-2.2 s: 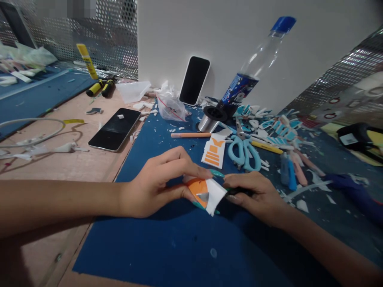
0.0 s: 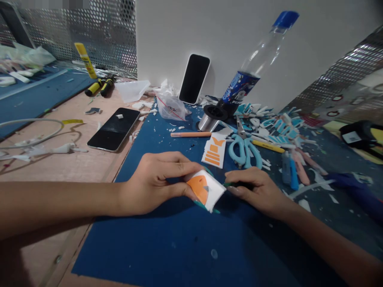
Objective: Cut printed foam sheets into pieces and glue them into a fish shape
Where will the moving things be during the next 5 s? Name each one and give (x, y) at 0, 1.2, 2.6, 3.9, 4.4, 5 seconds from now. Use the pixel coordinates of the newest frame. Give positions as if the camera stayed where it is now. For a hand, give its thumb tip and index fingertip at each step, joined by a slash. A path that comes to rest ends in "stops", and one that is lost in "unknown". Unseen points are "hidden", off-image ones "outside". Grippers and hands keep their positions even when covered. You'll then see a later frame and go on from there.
green-handled craft knife: (228, 185) (225, 190) (226, 184) (221, 172) (223, 186) (217, 190)
right hand: (224, 186)/(229, 196) (221, 190)/(225, 199) (225, 184)/(233, 199) (225, 176)/(231, 192) (228, 186)/(226, 194) (222, 187)/(224, 197)

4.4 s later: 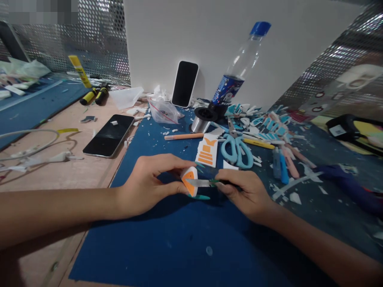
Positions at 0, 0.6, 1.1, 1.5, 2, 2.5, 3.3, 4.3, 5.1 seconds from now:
orange and white foam fish-head piece: (190, 181) (189, 183) (189, 186) (189, 188) (189, 189) (190, 189) (192, 177) (189, 175) (190, 180)
green-handled craft knife: (214, 183) (209, 188) (207, 189) (206, 189) (207, 189) (208, 188) (208, 179) (208, 181) (213, 172)
left hand: (193, 189)/(196, 169) (189, 187)/(200, 170) (186, 186)/(198, 173) (187, 188)/(200, 176) (188, 186)/(203, 177) (186, 188)/(202, 179) (197, 199)/(199, 159) (195, 192)/(200, 163) (194, 194)/(195, 175)
right hand: (217, 183)/(218, 191) (212, 184)/(216, 194) (210, 186)/(214, 195) (210, 187)/(215, 196) (210, 187)/(218, 197) (210, 187)/(220, 197) (213, 179)/(215, 188) (212, 179)/(216, 189) (214, 173)/(216, 183)

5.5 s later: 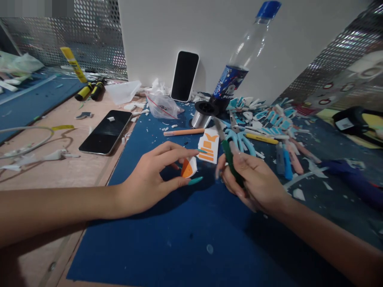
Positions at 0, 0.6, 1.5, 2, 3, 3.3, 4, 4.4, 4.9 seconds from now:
orange and white foam fish-head piece: (189, 167) (187, 165) (190, 167) (190, 171) (189, 182) (189, 182) (188, 176) (187, 175) (186, 178)
green-handled craft knife: (226, 147) (218, 170) (208, 179) (209, 182) (206, 188) (205, 188) (203, 183) stops
left hand: (187, 176)/(199, 155) (189, 175)/(193, 148) (191, 180)/(198, 152) (194, 187)/(200, 160) (195, 199)/(197, 173) (195, 199)/(196, 174) (193, 188)/(197, 166) (194, 189)/(195, 168) (196, 193)/(195, 171)
right hand: (229, 150)/(218, 169) (221, 171)/(222, 183) (217, 179)/(214, 184) (216, 180)/(213, 187) (214, 185)/(211, 187) (211, 182)/(209, 186) (210, 178)/(209, 184) stops

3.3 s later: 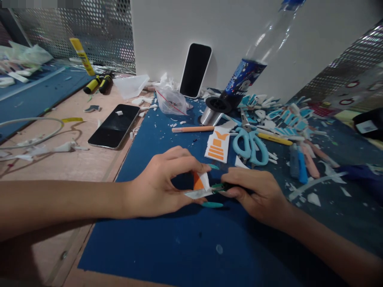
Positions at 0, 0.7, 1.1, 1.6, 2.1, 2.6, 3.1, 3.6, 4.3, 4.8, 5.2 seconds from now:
orange and white foam fish-head piece: (201, 182) (200, 175) (199, 174) (197, 177) (197, 177) (198, 180) (198, 174) (197, 174) (199, 179) (202, 169) (202, 169)
green-handled craft knife: (217, 188) (214, 183) (216, 182) (215, 183) (212, 183) (211, 182) (217, 176) (214, 175) (215, 174) (219, 170) (220, 170)
left hand: (207, 200)/(209, 173) (205, 188)/(211, 165) (206, 188)/(208, 167) (208, 193)/(208, 171) (205, 190)/(207, 171) (205, 191)/(206, 173) (205, 186)/(205, 167) (206, 186)/(205, 169) (203, 187)/(207, 170) (208, 184)/(204, 162) (208, 182)/(211, 164)
right hand: (224, 183)/(221, 187) (223, 178)/(221, 185) (226, 176)/(223, 182) (224, 176)/(221, 182) (221, 176)/(218, 183) (220, 176)/(217, 184) (228, 172)/(223, 176) (224, 171)/(220, 177) (223, 172)/(219, 176) (225, 169)/(221, 173) (226, 170)/(222, 174)

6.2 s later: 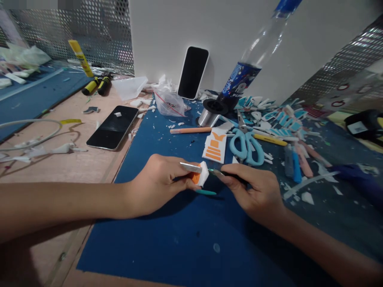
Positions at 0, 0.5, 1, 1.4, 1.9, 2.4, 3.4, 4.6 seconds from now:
orange and white foam fish-head piece: (199, 175) (201, 177) (196, 168) (196, 172) stops
left hand: (195, 177)/(198, 188) (197, 179)/(201, 185) (201, 179)/(203, 165) (201, 182)/(197, 173) (201, 181)/(198, 171) (198, 182)/(199, 173) (201, 182)/(194, 171) (201, 181)/(193, 177)
right hand: (223, 172)/(219, 174) (226, 169)/(222, 176) (230, 171)/(228, 183) (224, 174)/(221, 180) (225, 171)/(221, 176) (225, 172)/(221, 179) (225, 173)/(223, 182) (224, 174)/(220, 182)

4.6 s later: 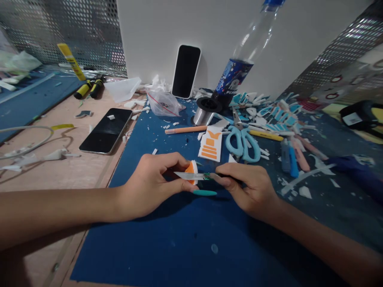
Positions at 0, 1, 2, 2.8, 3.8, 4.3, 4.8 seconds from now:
orange and white foam fish-head piece: (191, 171) (192, 177) (194, 181) (193, 180) (190, 170) (190, 171) (194, 176)
green-handled craft knife: (208, 176) (209, 175) (209, 174) (212, 172) (222, 162) (220, 164) (234, 167)
left hand: (195, 181)/(187, 177) (195, 185)/(192, 179) (196, 189)/(197, 178) (193, 182)/(196, 176) (194, 177)/(197, 162) (196, 180)/(194, 164) (199, 185)/(201, 163)
right hand: (219, 172)/(216, 181) (218, 173)/(216, 181) (219, 173)/(216, 180) (220, 173)/(217, 180) (233, 161)/(226, 179) (229, 162)/(220, 178) (211, 192)/(205, 187)

